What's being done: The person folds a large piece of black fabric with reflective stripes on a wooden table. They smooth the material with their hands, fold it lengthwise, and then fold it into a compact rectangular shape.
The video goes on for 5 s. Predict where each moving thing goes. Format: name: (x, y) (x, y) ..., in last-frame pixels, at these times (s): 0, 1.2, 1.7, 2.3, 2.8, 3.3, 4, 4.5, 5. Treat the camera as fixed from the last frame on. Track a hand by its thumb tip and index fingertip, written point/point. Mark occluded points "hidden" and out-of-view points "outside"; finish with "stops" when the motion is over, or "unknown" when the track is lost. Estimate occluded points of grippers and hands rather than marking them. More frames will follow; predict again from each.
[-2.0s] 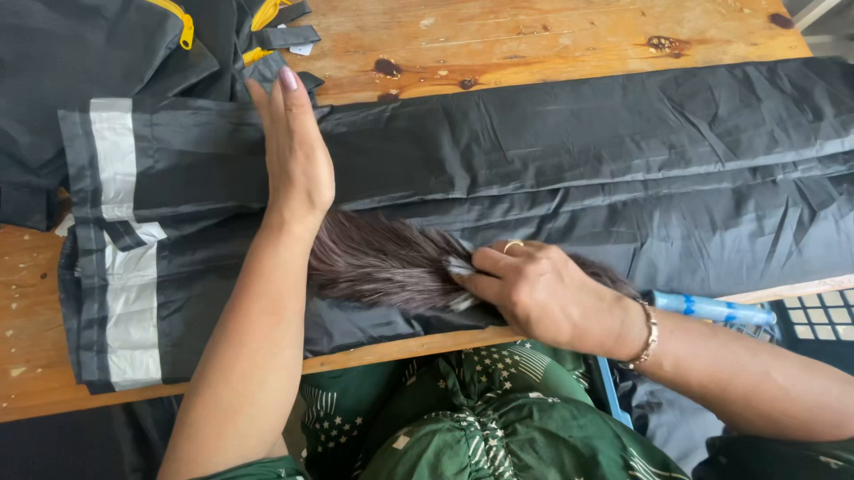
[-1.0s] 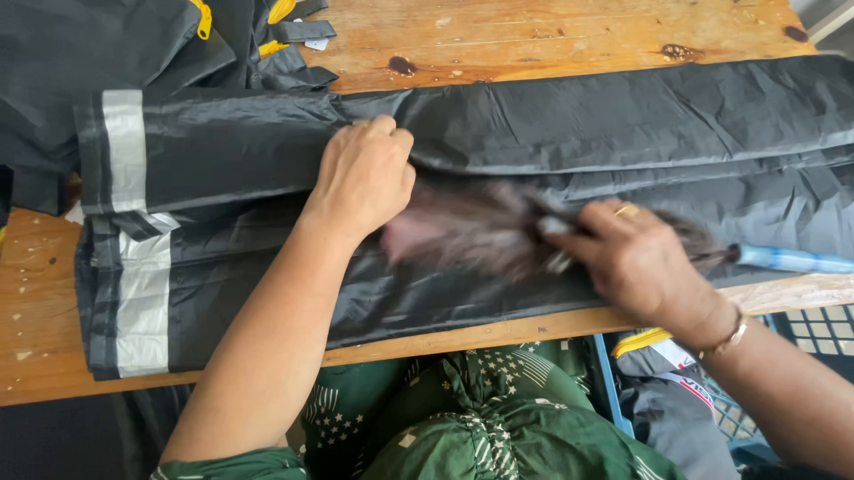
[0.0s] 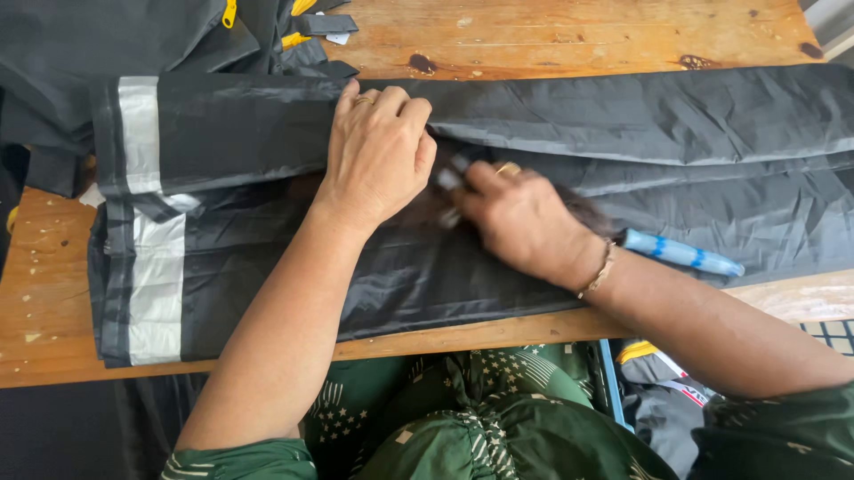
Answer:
black fabric with reflective stripes: (474, 220) (493, 208) (497, 208) (499, 199) (495, 202) (484, 218) (494, 210) (493, 207) (495, 213)
feather duster with blue handle: (514, 207) (584, 264) (691, 220) (542, 343) (615, 38) (503, 80) (514, 72) stops
left hand: (415, 130)/(416, 128) (490, 159)/(474, 118) (494, 179)/(470, 133) (468, 123)/(464, 109) (458, 164)/(443, 116) (463, 174)/(460, 136) (464, 184)/(454, 137) (461, 184)/(448, 137) (452, 189)/(447, 135)
right hand: (466, 203)/(446, 188) (546, 260)/(532, 256) (649, 199)/(622, 173) (545, 351)/(504, 321) (595, 43)/(572, 35) (458, 132)/(451, 71) (625, 145)/(678, 115) (551, 150)/(560, 107) (439, 199)/(445, 139)

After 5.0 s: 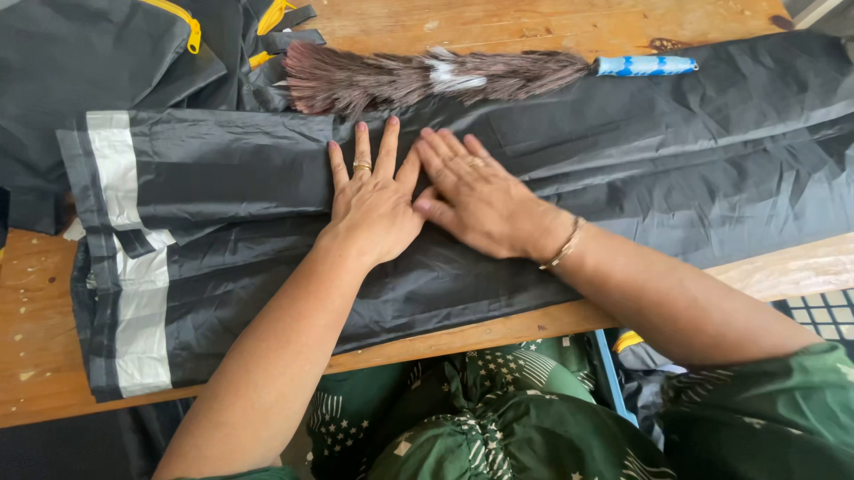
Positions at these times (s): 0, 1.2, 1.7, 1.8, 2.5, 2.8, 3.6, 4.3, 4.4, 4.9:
black fabric with reflective stripes: (474, 213) (474, 202) (495, 197) (494, 196) (490, 201) stops
left hand: (429, 193)/(421, 140) (441, 186)/(428, 135) (493, 261)/(483, 191) (538, 292)/(498, 211) (498, 291)/(455, 219) (407, 266)/(359, 208) (452, 279)/(414, 222) (454, 279)/(412, 226) (454, 279)/(416, 219) (450, 206)/(415, 159)
right hand: (415, 204)/(418, 144) (571, 220)/(603, 157) (501, 271)/(505, 196) (497, 275)/(498, 202) (492, 280)/(499, 200) (496, 279)/(500, 201) (483, 209)/(461, 184) (479, 197)/(476, 195) (482, 199)/(474, 196) (462, 216)/(468, 189)

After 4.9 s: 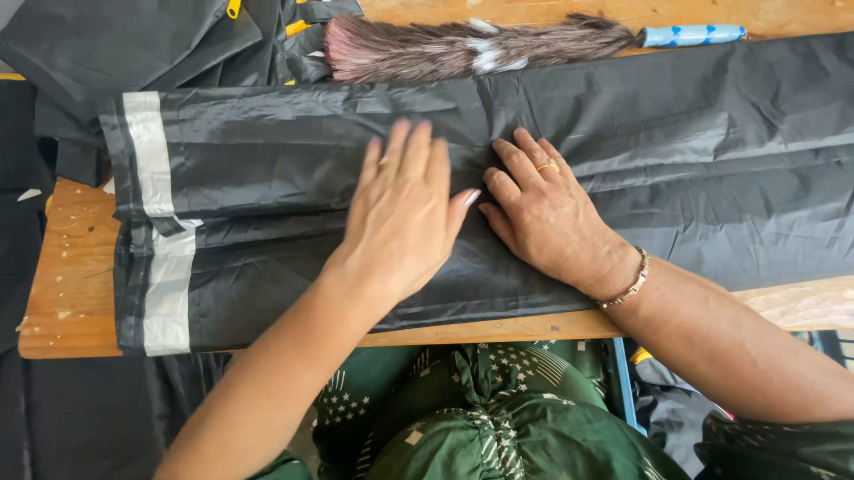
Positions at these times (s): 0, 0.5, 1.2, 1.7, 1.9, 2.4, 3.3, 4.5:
left hand: (472, 193)/(441, 141) (469, 145)/(446, 87) (473, 156)/(444, 97) (461, 161)/(444, 101) (464, 159)/(435, 100) (437, 130)/(388, 72) (442, 139)/(401, 77) (457, 160)/(446, 105)
right hand: (484, 205)/(493, 178) (484, 208)/(488, 179) (515, 146)/(534, 89) (430, 159)/(451, 91) (457, 157)/(476, 88) (455, 164)/(472, 91) (457, 166)/(472, 89) (471, 167)/(471, 97)

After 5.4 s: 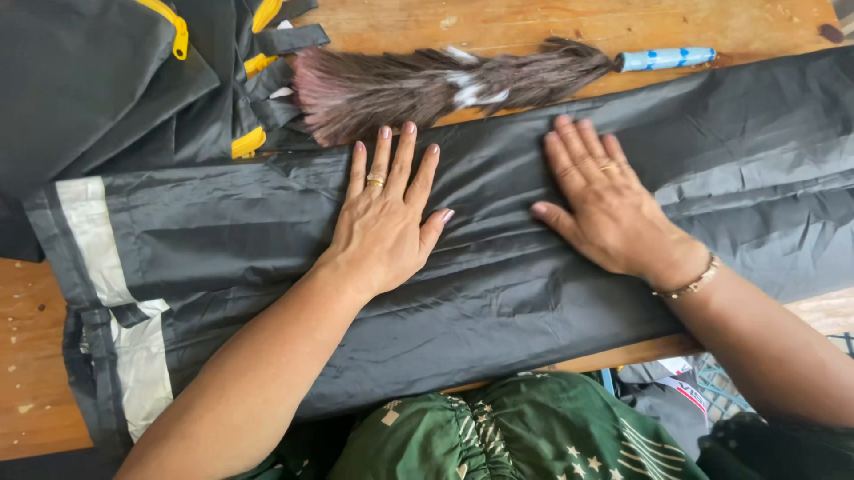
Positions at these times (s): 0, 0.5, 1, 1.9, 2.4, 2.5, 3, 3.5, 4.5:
left hand: (449, 212)/(434, 147) (433, 216)/(463, 193) (472, 247)/(470, 189) (453, 226)/(460, 204) (446, 219)/(448, 209) (449, 215)/(448, 211) (457, 218)/(449, 224) (462, 218)/(452, 230) (463, 234)/(453, 243)
right hand: (537, 210)/(549, 136) (544, 371)/(523, 338) (485, 261)/(482, 179) (482, 224)/(472, 210) (486, 215)/(478, 210) (485, 213)/(479, 209) (485, 214)/(489, 213) (497, 221)/(505, 230) (493, 224)/(495, 233)

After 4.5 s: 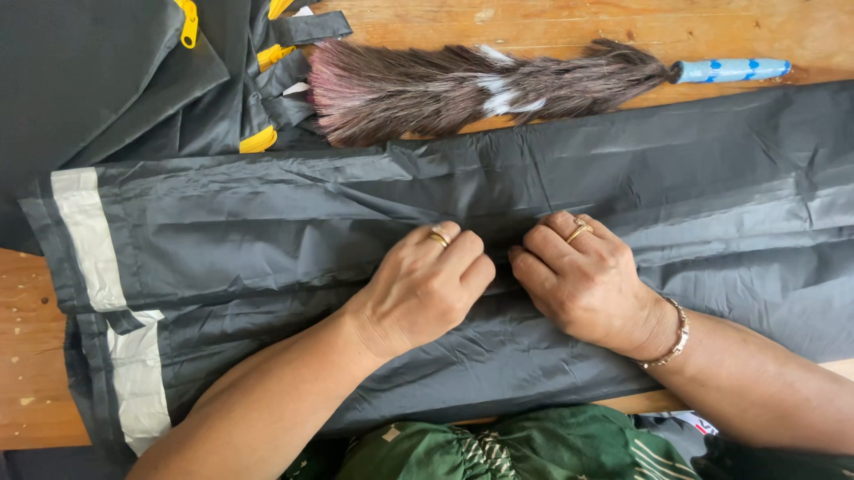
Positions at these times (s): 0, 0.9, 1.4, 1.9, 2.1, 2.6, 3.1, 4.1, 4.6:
left hand: (485, 265)/(472, 270) (463, 221)/(375, 178) (429, 212)/(366, 163) (434, 211)/(359, 159) (488, 230)/(429, 156) (460, 216)/(374, 159) (410, 186)/(294, 157) (476, 246)/(466, 176) (475, 247)/(464, 177)
right hand: (519, 257)/(520, 263) (515, 246)/(529, 266) (485, 280)/(503, 252) (491, 250)/(509, 160) (488, 248)/(509, 160) (490, 250)/(508, 162) (491, 250)/(510, 162) (476, 288)/(472, 198) (527, 211)/(600, 124)

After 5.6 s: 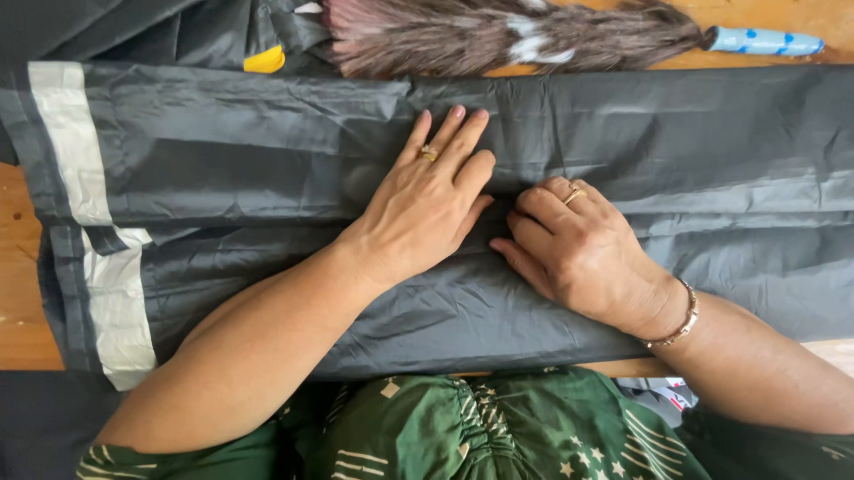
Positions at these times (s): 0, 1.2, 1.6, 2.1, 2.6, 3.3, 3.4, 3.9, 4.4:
black fabric with reflective stripes: (534, 220) (528, 227) (538, 226) (537, 189) (539, 172) (522, 194) (530, 201) stops
left hand: (485, 193)/(482, 170) (491, 205)/(485, 183) (476, 200)/(484, 188) (435, 191)/(453, 205) (521, 126)/(483, 118) (408, 144)/(401, 120) (429, 157)/(401, 131) (431, 149)/(396, 132) (429, 140)/(397, 154)
right hand: (494, 239)/(521, 235) (512, 367)/(499, 334) (554, 354)/(542, 341) (577, 204)/(565, 199) (529, 124)/(529, 130) (521, 132)/(524, 137) (522, 130)/(534, 145) (533, 123)/(547, 141) (527, 122)/(543, 136)

